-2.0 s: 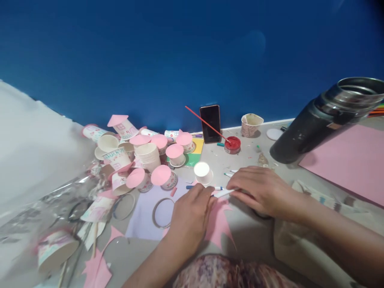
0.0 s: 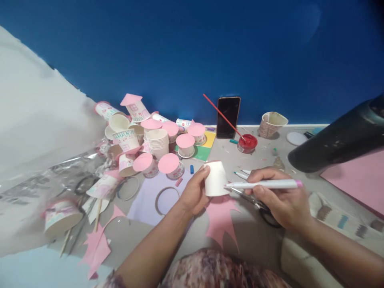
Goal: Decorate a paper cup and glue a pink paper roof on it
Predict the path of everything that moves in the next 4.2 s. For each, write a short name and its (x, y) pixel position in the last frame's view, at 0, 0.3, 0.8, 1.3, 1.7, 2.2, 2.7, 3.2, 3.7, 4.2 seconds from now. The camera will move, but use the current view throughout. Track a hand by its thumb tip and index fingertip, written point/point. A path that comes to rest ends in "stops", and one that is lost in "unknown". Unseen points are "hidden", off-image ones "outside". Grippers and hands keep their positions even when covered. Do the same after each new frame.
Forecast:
white marker with pink end: (265, 185) (261, 191) (260, 193) (258, 198) (260, 192) (260, 194) (263, 194) (265, 197) (266, 200) (266, 203)
left hand: (211, 165)/(219, 164) (211, 164)/(220, 167) (214, 166)/(221, 168) (212, 167)/(220, 168) (214, 166)/(221, 168) (213, 168)/(221, 167) (212, 169)/(222, 167) (212, 171)/(222, 166) stops
right hand: (249, 185)/(249, 187) (245, 193)/(243, 193) (244, 194)/(243, 193) (244, 199)/(243, 198) (245, 192)/(244, 192) (245, 193)/(243, 193) (246, 193)/(245, 193) (247, 195)/(245, 193) (249, 197)/(246, 195) (248, 200)/(246, 198)

